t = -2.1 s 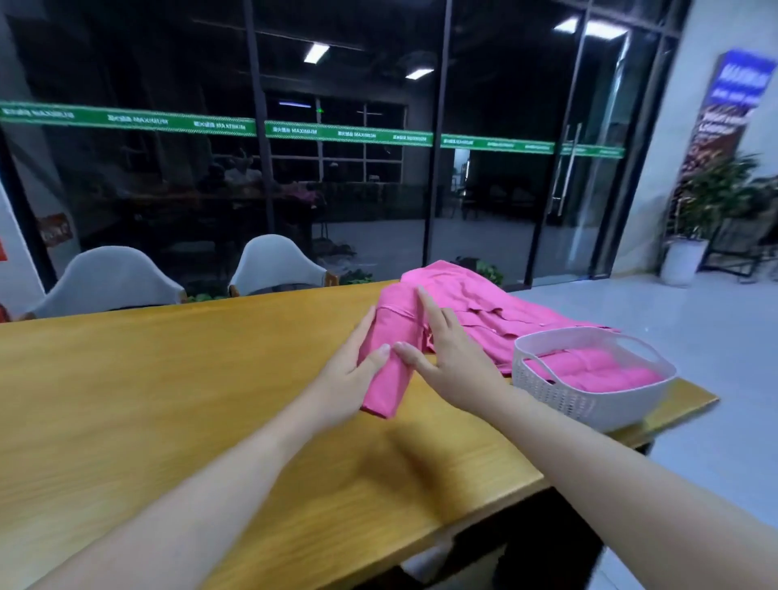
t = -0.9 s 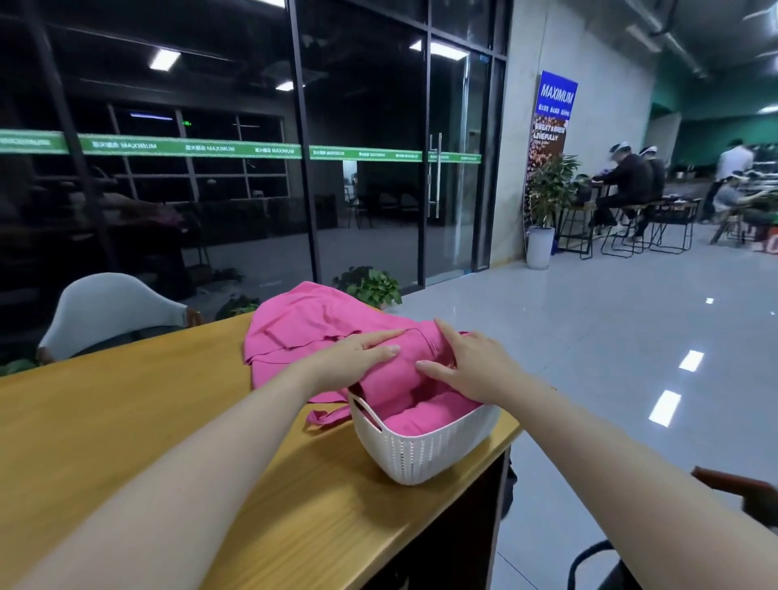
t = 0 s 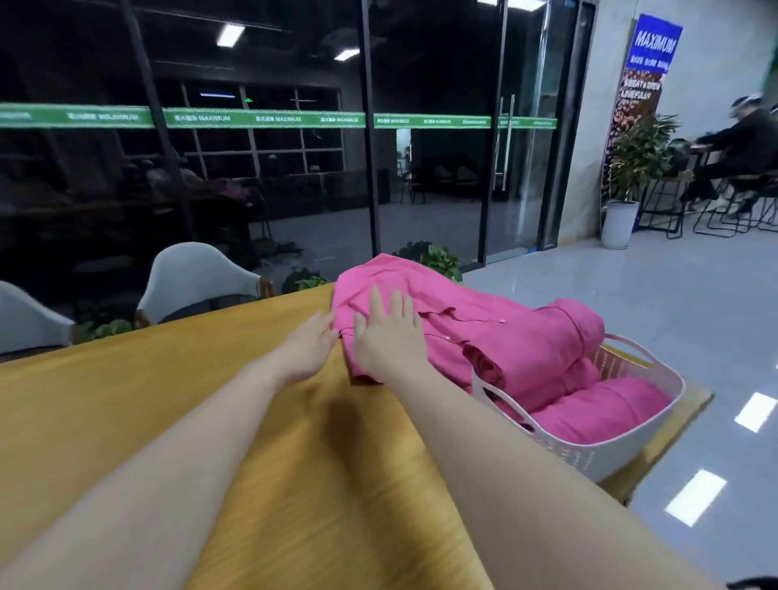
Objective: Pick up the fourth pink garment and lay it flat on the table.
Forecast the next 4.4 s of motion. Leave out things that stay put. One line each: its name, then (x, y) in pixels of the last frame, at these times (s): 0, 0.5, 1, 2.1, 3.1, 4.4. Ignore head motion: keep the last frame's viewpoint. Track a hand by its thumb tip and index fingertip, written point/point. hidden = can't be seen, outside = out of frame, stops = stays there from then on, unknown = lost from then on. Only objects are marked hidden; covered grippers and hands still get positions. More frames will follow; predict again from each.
pink garment with straps: (438, 314) (423, 314) (344, 340) outside outside outside
left hand: (335, 329)/(332, 311) (377, 323)/(370, 308) (299, 359)/(285, 345) outside outside outside/(63, 587)
right hand: (363, 314)/(379, 286) (375, 341)/(404, 320) (303, 392)/(331, 356) (273, 580)/(265, 541) (269, 398)/(256, 396) outside/(174, 529)

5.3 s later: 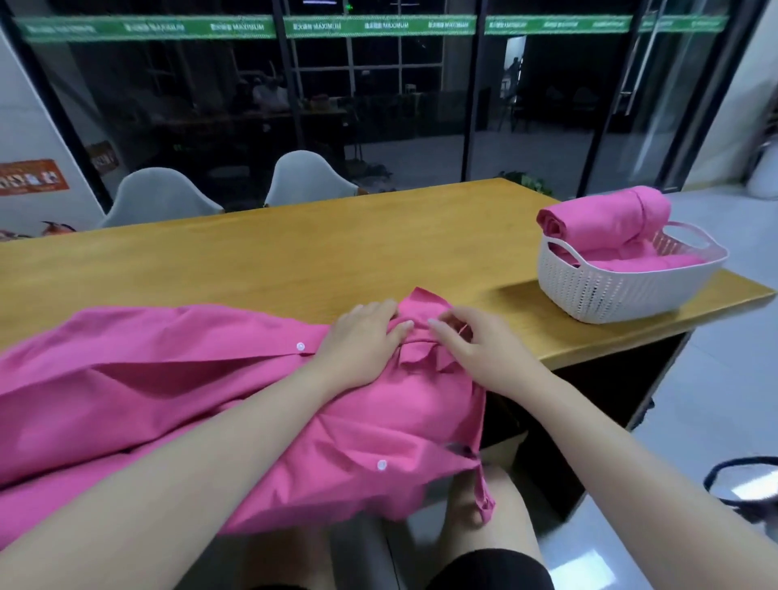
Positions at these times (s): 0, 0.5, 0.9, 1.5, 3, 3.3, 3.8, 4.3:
pink garment with straps: (243, 408) (283, 433) (279, 373) (299, 384) (305, 480) (306, 439) (321, 369) (336, 358)
left hand: (409, 323)/(392, 327) (383, 285)/(370, 303) (298, 162)/(286, 182) (344, 299)/(351, 272) (301, 364)/(290, 326) (280, 323)/(268, 293) (265, 270)/(252, 254) (246, 253)/(245, 269)
right hand: (427, 327)/(434, 334) (451, 273)/(461, 289) (381, 256)/(399, 268) (395, 250)/(388, 247) (365, 340)/(378, 310) (342, 312)/(350, 284) (329, 251)/(321, 241) (334, 262)/(345, 261)

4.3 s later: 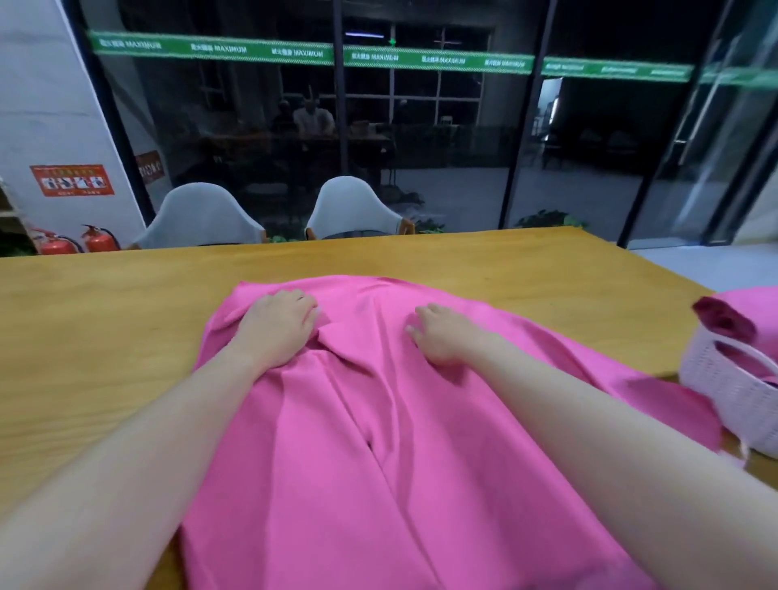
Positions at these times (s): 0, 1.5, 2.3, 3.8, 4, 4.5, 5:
pink garment with straps: (407, 444) (403, 360) (469, 403) (421, 499) (404, 499) (409, 512) (395, 463)
left hand: (314, 305)/(306, 319) (361, 291)/(341, 274) (353, 351)/(330, 324) (199, 503)/(157, 444) (112, 543)/(97, 460) (137, 528)/(118, 486) (305, 432)/(269, 367)
right hand: (412, 323)/(421, 319) (433, 284)/(442, 266) (385, 344)/(384, 326) (353, 435)/(363, 384) (356, 443)/(360, 388) (396, 412)/(388, 377) (475, 369)/(486, 340)

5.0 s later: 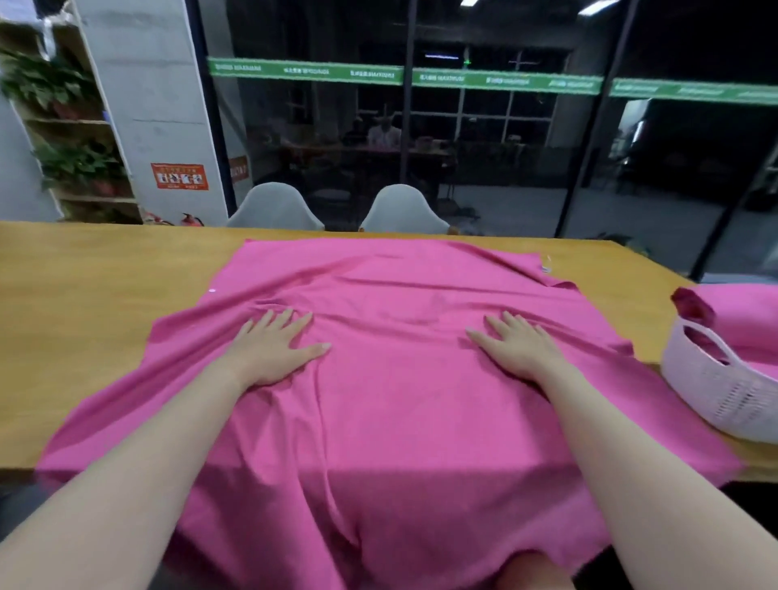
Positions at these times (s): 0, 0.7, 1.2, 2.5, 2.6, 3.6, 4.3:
pink garment with straps: (395, 395) (394, 326) (387, 313) (338, 349) (338, 341) (356, 326) (382, 337)
left hand: (328, 347)/(310, 311) (344, 274)/(335, 262) (330, 270)/(325, 277) (247, 305)/(233, 287) (251, 298)/(237, 282) (320, 302)/(312, 306) (355, 325)/(340, 302)
right hand: (469, 331)/(489, 317) (457, 275)/(471, 267) (449, 265)/(461, 269) (353, 304)/(365, 285) (353, 299)/(363, 280) (389, 278)/(391, 279) (475, 327)/(493, 309)

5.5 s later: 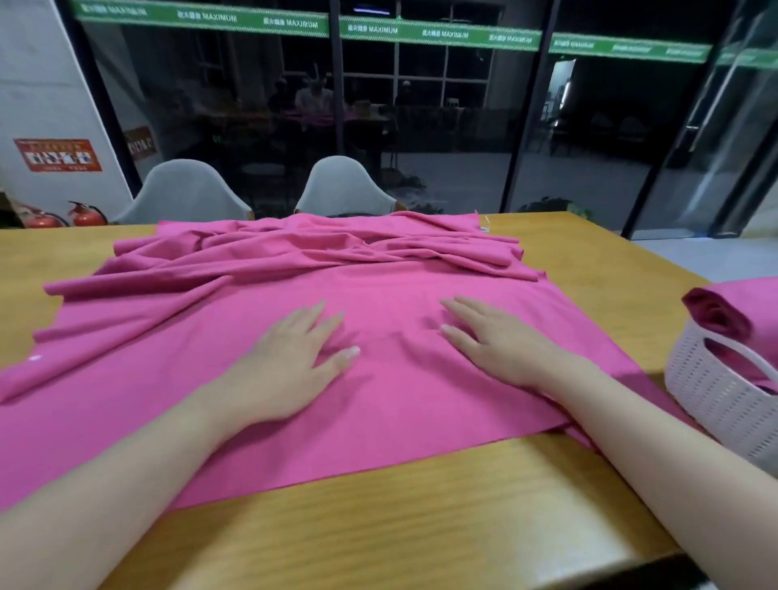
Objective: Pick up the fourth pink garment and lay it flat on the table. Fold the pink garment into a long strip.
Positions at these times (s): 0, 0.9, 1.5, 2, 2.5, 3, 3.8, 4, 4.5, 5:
pink garment with straps: (346, 310) (304, 435) (244, 488) (287, 352) (301, 335) (289, 411) (302, 362) (312, 358) (313, 383) (308, 456)
left hand: (352, 352)/(343, 313) outside/(264, 485) outside (197, 373)/(150, 406) (225, 367)/(196, 381) (165, 478)/(142, 492) (177, 350)/(161, 373) (192, 356)/(174, 378) (174, 384)/(161, 413) (136, 485)/(124, 521)
right hand: (444, 331)/(444, 300) outside/(458, 480) (529, 529)/(547, 565) (463, 340)/(461, 341) (444, 349)/(459, 356) (469, 414)/(485, 430) (446, 327)/(458, 340) (442, 337)/(455, 346) (448, 359)/(466, 376) (487, 438)/(511, 459)

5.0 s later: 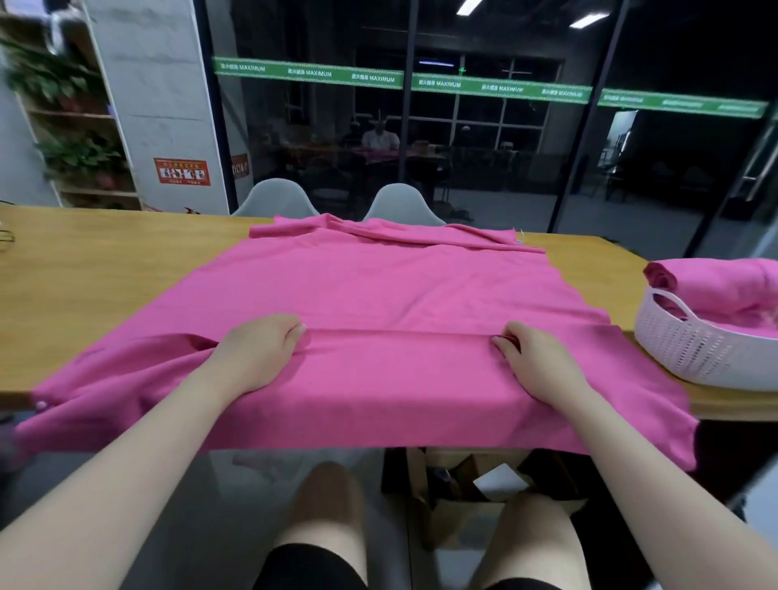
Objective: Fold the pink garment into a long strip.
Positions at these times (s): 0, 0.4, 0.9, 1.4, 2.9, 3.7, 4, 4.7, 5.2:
pink garment with straps: (389, 328) (390, 310) (392, 310) (392, 338) (394, 322) (396, 331) (393, 321) (390, 333) (383, 349)
left hand: (299, 327)/(291, 345) (308, 276)/(295, 293) (311, 291)/(301, 306) (301, 320)/(287, 337) (313, 290)/(302, 300) (297, 273)/(286, 286) (313, 255)/(302, 267) (309, 289)/(301, 298) (304, 302)/(291, 317)
right hand: (497, 339)/(512, 352) (491, 287)/(501, 298) (483, 303)/(494, 314) (506, 335)/(520, 350) (485, 299)/(496, 311) (497, 275)/(509, 287) (476, 274)/(487, 283) (482, 300)/(493, 311) (494, 316)/(505, 327)

